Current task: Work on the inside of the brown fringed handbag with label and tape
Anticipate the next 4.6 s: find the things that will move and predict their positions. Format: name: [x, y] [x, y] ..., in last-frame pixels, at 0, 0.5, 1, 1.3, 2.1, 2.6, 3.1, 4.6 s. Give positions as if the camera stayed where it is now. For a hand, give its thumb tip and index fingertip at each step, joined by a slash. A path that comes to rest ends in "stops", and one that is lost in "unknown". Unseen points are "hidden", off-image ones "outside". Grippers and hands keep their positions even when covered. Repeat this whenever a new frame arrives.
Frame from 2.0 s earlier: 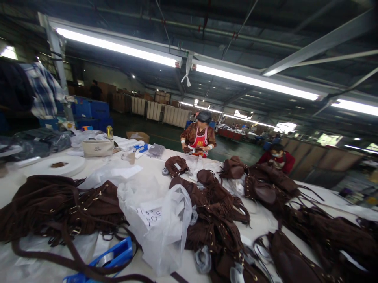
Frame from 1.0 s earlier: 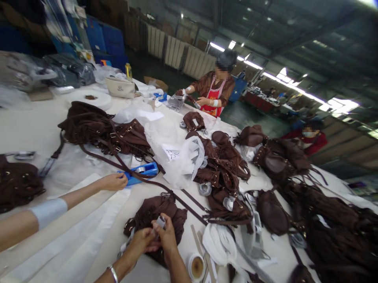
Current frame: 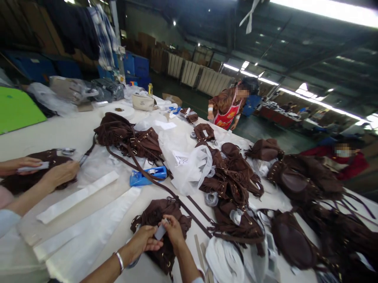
brown fringed handbag: [162, 230] [160, 234] [157, 230] [147, 230] [147, 234] [144, 235] [144, 234] [147, 241]
small white label: [161, 230] [166, 230] [158, 226] [142, 227] [143, 232] [137, 229] [135, 229] [142, 241]
left hand: [159, 225]/[158, 232] [132, 233]/[127, 237] [156, 234]/[155, 238] [146, 227]/[147, 227] [143, 225]/[149, 230] [141, 224]/[146, 229] [142, 233]/[147, 231] unknown
right hand: [164, 218]/[165, 216] [165, 225]/[166, 216] [176, 226]/[182, 218] [170, 237]/[174, 229] [157, 244]/[156, 227] [160, 231]/[150, 222] [158, 240]/[149, 224] [162, 245]/[159, 228]

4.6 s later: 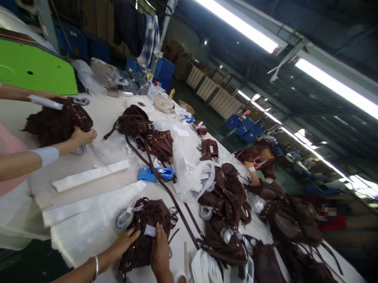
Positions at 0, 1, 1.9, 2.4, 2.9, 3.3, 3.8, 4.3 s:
brown fringed handbag: [145, 234] [146, 232] [150, 230] [149, 231] [149, 232] [153, 229] [156, 229] [158, 221]
small white label: [151, 231] [151, 230] [153, 230] [159, 225] [164, 220] stops
coiled strap wrapped in clear plastic: [124, 219] [124, 219] [124, 219] [124, 219] [124, 219] [124, 219] [124, 219] [137, 214]

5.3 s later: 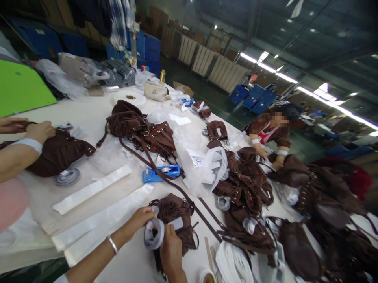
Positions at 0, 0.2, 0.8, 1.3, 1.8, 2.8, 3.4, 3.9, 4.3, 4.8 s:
brown fringed handbag: [175, 226] [170, 225] [173, 226] [172, 228] [172, 227] [179, 223] [180, 220] [178, 222] stops
coiled strap wrapped in clear plastic: [154, 233] [125, 218] [104, 236] [132, 253] [156, 271] [168, 227] [171, 222] [170, 226] hidden hidden
left hand: [157, 214]/[155, 218] [135, 216]/[138, 211] [121, 241]/[128, 222] [139, 240]/[143, 238] [143, 278]/[157, 233] [162, 226]/[165, 218] [167, 221]/[174, 216] [166, 233]/[174, 217] [167, 224]/[173, 221] [169, 225]/[174, 218]
right hand: [167, 235]/[162, 231] [168, 237]/[163, 232] [174, 234]/[169, 230] [174, 234]/[170, 230] [175, 233]/[172, 229] [185, 226]/[181, 222] [188, 221]/[187, 219] [182, 224]/[180, 223] [174, 232]/[172, 231] [175, 227]/[174, 227]

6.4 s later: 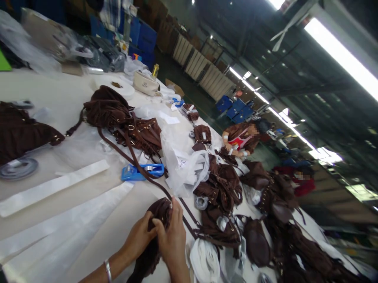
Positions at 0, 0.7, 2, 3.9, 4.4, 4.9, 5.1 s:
brown fringed handbag: [152, 236] [149, 240] [139, 236] [135, 227] [133, 237] stops
coiled strap wrapped in clear plastic: hidden hidden hidden [117, 259] [111, 266] [110, 263] [111, 262]
left hand: [159, 224]/[155, 222] [160, 221]/[157, 221] [141, 215]/[137, 214] [112, 258]/[120, 247] [106, 262]/[109, 246] unknown
right hand: [163, 226]/[172, 206] [168, 228]/[170, 210] [117, 277]/[128, 256] [125, 240]/[130, 236] [118, 246]/[119, 242] [120, 255]/[115, 250] outside/[115, 255]

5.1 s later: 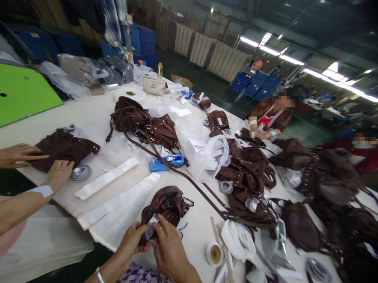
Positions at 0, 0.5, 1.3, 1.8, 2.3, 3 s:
brown fringed handbag: [164, 212] [166, 213] [160, 212] [165, 209] [155, 213] [156, 208]
coiled strap wrapped in clear plastic: [151, 228] [149, 234] [153, 222] [156, 215] hidden hidden
left hand: [151, 223]/[148, 225] [150, 224]/[150, 226] [151, 225]/[146, 224] [154, 221]/[153, 219] unknown
right hand: [158, 245]/[153, 224] [157, 236]/[151, 223] [152, 231]/[147, 222] [156, 228]/[156, 230] [165, 219]/[169, 217] [141, 235]/[147, 210]

